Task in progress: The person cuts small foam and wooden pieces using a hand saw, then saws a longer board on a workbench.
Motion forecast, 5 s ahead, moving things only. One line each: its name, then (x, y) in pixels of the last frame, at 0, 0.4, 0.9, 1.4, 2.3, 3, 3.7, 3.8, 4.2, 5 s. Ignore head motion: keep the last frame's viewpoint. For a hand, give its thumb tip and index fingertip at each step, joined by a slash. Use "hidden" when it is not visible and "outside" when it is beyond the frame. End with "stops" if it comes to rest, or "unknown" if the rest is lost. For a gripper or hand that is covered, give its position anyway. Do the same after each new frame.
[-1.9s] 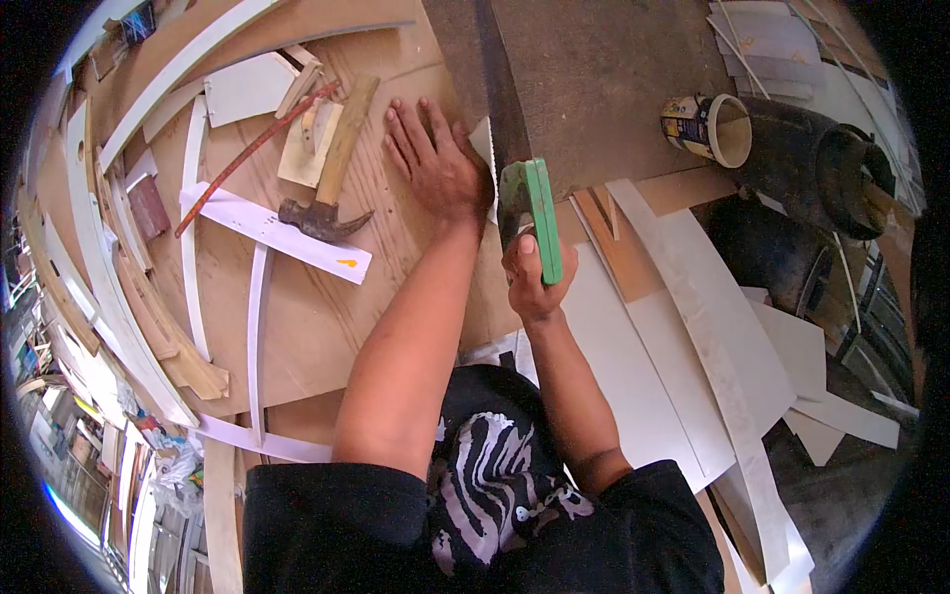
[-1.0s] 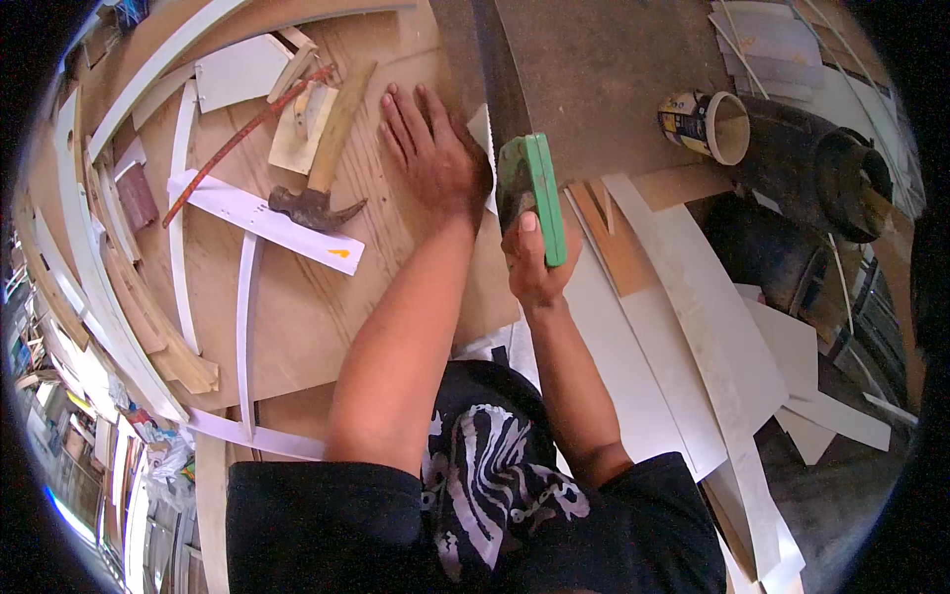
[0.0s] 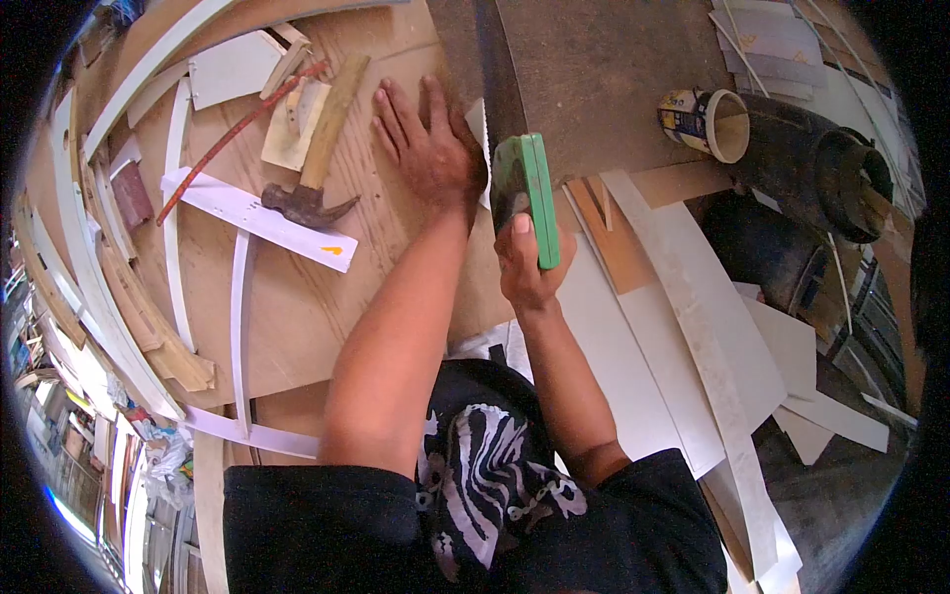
green-handled hand saw: (511, 140) (510, 142) (508, 132) (511, 150) (531, 136) (506, 136) (504, 135) (507, 140) (506, 129) (515, 120)
small white square foam board piece: (481, 141) (481, 141) (481, 140) (481, 138) (491, 164) (485, 154) (484, 158) (485, 157) (488, 155) (492, 161)
right hand: (514, 219)/(509, 244) (519, 218)/(511, 245) (519, 213)/(509, 237) (516, 224)/(506, 247) (544, 216)/(541, 234) (531, 234)/(529, 257) (518, 230)/(516, 246) (517, 230)/(516, 248) (522, 219)/(520, 246) (527, 211)/(525, 234)

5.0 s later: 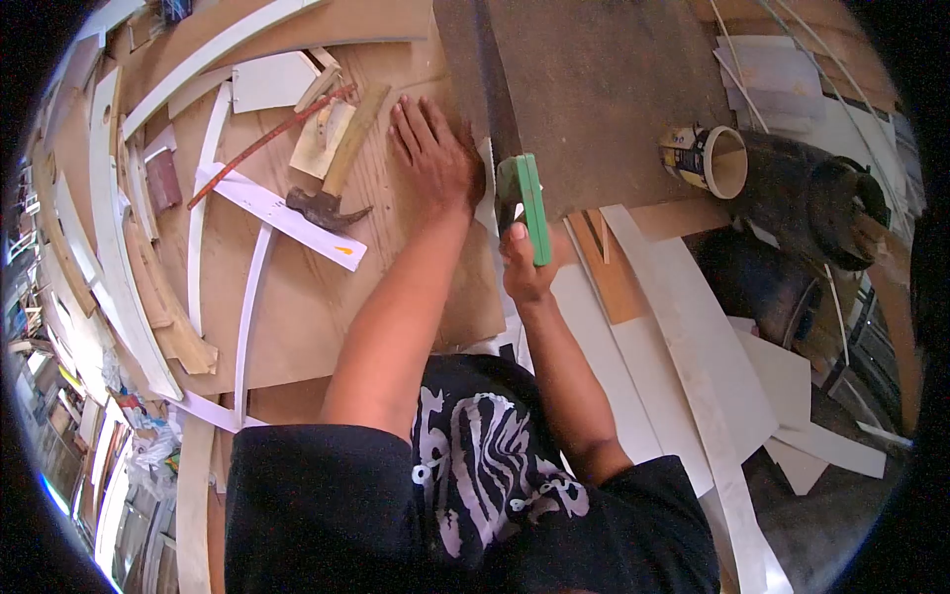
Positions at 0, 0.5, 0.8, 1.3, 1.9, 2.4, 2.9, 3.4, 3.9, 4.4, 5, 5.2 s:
green-handled hand saw: (508, 148) (515, 153) (500, 155) (505, 164) (508, 183) (503, 180) (503, 177) (502, 184) (508, 184) (504, 176) (504, 201) (515, 202)
small white square foam board piece: (488, 184) (486, 170) (475, 152) (477, 148) (477, 149) (477, 148) (477, 149) (478, 150) (479, 152) (477, 152) (477, 176) (483, 176)
left hand: (466, 126)/(427, 97) (437, 117)/(407, 92) (437, 99)/(417, 81) (435, 101)/(421, 81) (437, 98)/(423, 82) (435, 99)/(421, 79) (439, 101)/(424, 75) (439, 100)/(426, 75) (437, 99)/(424, 74) (437, 102)/(427, 77) (456, 132)/(444, 132) (442, 115)/(435, 122)
right hand: (514, 226)/(513, 248) (529, 238)/(530, 251) (532, 244)/(530, 257) (525, 258)/(525, 269) (529, 275)/(527, 286) (525, 271)/(525, 285) (522, 264)/(525, 279) (519, 275)/(526, 285) (526, 272)/(530, 288) (524, 261)/(532, 281) (526, 288)/(529, 307) (534, 288)/(529, 312)

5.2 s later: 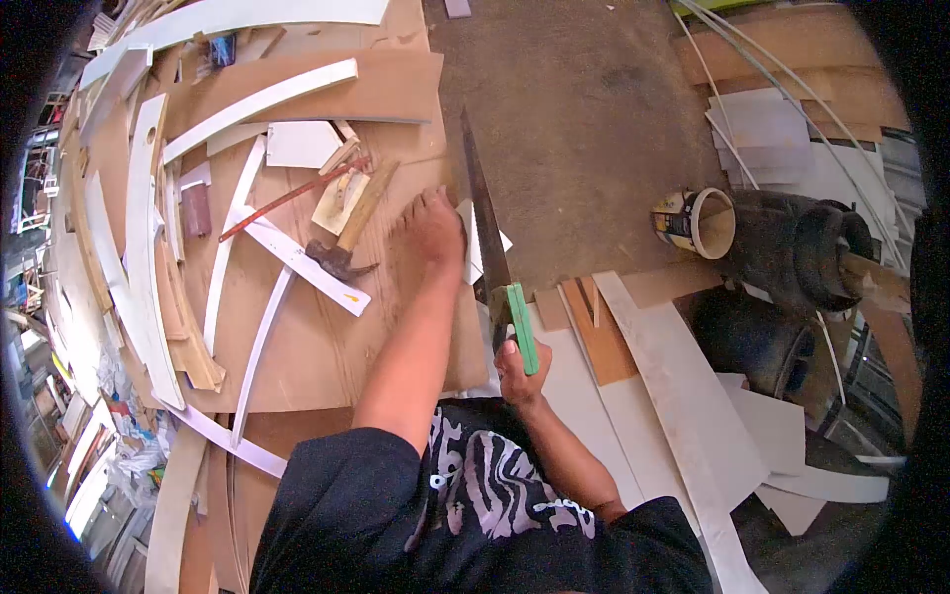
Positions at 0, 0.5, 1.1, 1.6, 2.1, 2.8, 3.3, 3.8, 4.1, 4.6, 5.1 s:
green-handled hand saw: (496, 267) (488, 245) (493, 227) (483, 220) (479, 208) (478, 207) (492, 189) (476, 166) (470, 167) (472, 179) (484, 220)
small white square foam board piece: (473, 244) (474, 240) (477, 235) (472, 234) (471, 232) (470, 230) (476, 227) (470, 216) (470, 217) (470, 220) (473, 225)
left hand: (441, 189)/(435, 194) (438, 186)/(434, 192) (439, 187)/(412, 163) stops
right hand: (508, 339)/(505, 361) (500, 315)/(502, 339) (510, 297)/(510, 326) (500, 283)/(500, 315) (497, 266)/(496, 298) (492, 263)/(494, 295) (514, 242)/(510, 274) (491, 213)/(491, 240) (489, 211)/(486, 238) (484, 229)/(490, 256) (493, 286)/(498, 315)

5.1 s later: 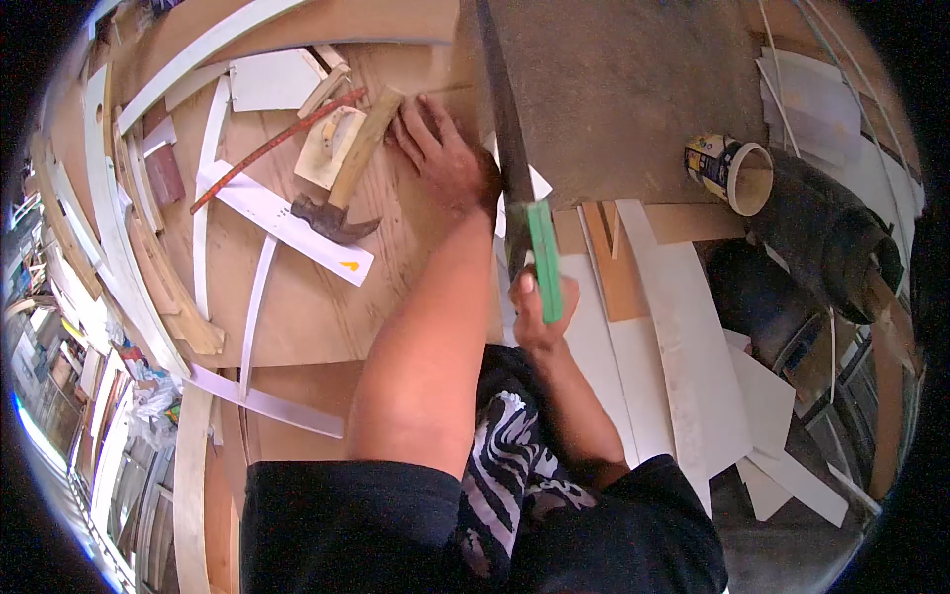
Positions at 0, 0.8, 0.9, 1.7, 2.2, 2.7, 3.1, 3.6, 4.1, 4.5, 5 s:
green-handled hand saw: (517, 181) (527, 208) (553, 212) (587, 123) (582, 106) (573, 189) (517, 179) stops
small white square foam board piece: (500, 181) (504, 187) (512, 183) (512, 155) (506, 154) (505, 155) (492, 156) stops
left hand: (460, 130)/(427, 93) (467, 124)/(427, 97) (464, 126)/(424, 99) (450, 101)/(443, 85) (481, 97)/(480, 86) (471, 95)/(468, 90) (461, 96)/(456, 99) (467, 94)/(456, 100) (478, 96)/(462, 105) (485, 99)/(468, 108) (483, 100)/(471, 106)
right hand: (522, 275)/(523, 300) (535, 296)/(534, 319) (549, 303)/(545, 314) (537, 157)/(561, 143) (529, 152)/(548, 146) (556, 281)/(541, 271) (519, 286)/(512, 286) (520, 277)/(515, 282) (518, 276)/(513, 281) (514, 278)/(509, 286) (504, 279)/(506, 284)

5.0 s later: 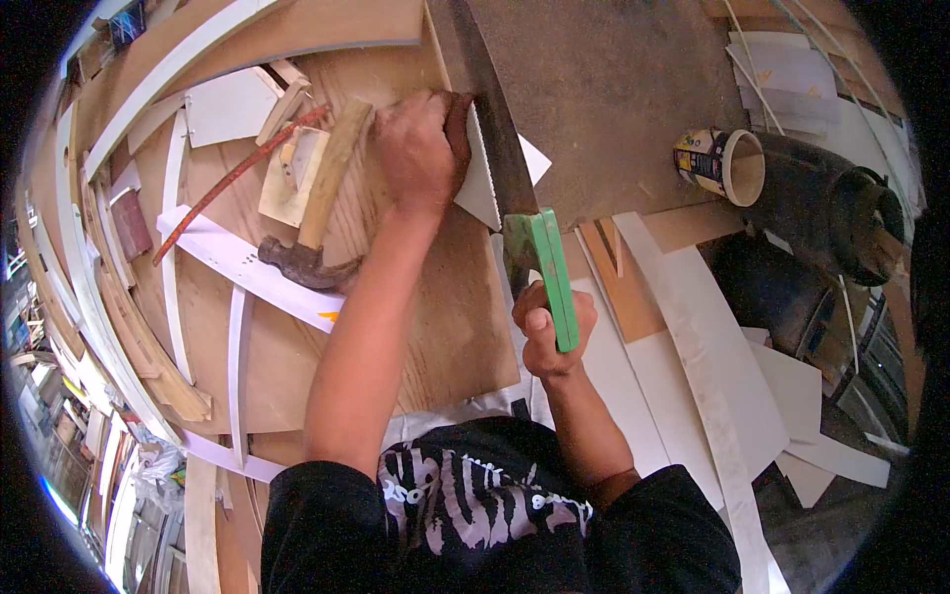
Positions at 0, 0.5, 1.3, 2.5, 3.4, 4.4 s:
green-handled hand saw: (514, 187) (510, 183) (504, 187) (512, 201) (515, 228) (541, 168)
left hand: (464, 99)/(451, 110) (458, 98)/(446, 106) (455, 96)/(442, 105) (445, 100)/(442, 101) (442, 77)/(432, 102) (463, 91)/(447, 113)
right hand: (517, 310)/(519, 317) (518, 298)/(524, 312) (510, 309)/(520, 320) (508, 307)/(521, 327) (515, 330)/(523, 354) (553, 301)/(565, 350)

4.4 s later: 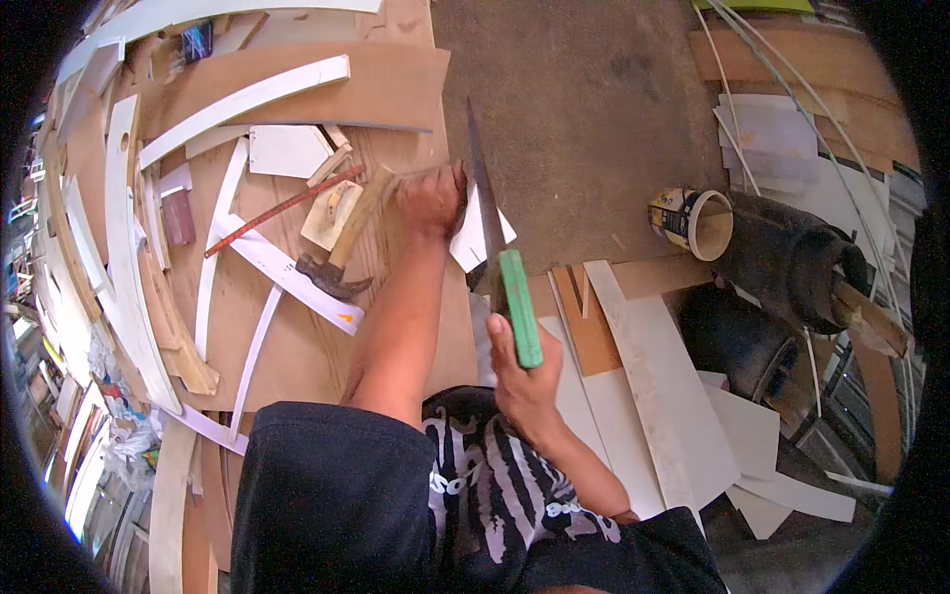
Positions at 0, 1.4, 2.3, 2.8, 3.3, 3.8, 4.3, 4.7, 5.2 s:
green-handled hand saw: (494, 244) (551, 229) (504, 241) (593, 291) (643, 282) (662, 276) (677, 284) (650, 271) (652, 218)
small white square foam board piece: (477, 230) (479, 231) (450, 283) (446, 295) (455, 295) (456, 299) (452, 267) (456, 237) (465, 209)
left hand: (460, 169)/(447, 182) (458, 170)/(447, 185) (437, 266)/(414, 254) (467, 320)/(434, 284) (489, 332)/(462, 308) (501, 335)/(473, 317) (493, 295)/(471, 264) (486, 256)/(441, 224) (495, 224)/(450, 192)
right hand: (491, 317)/(500, 348) (512, 255)/(531, 244) (481, 270)/(491, 256) (558, 338)/(571, 328) (635, 332)/(636, 322) (668, 316)/(666, 321) (679, 315)/(672, 329) (658, 319)/(655, 332) (666, 274)/(663, 280)

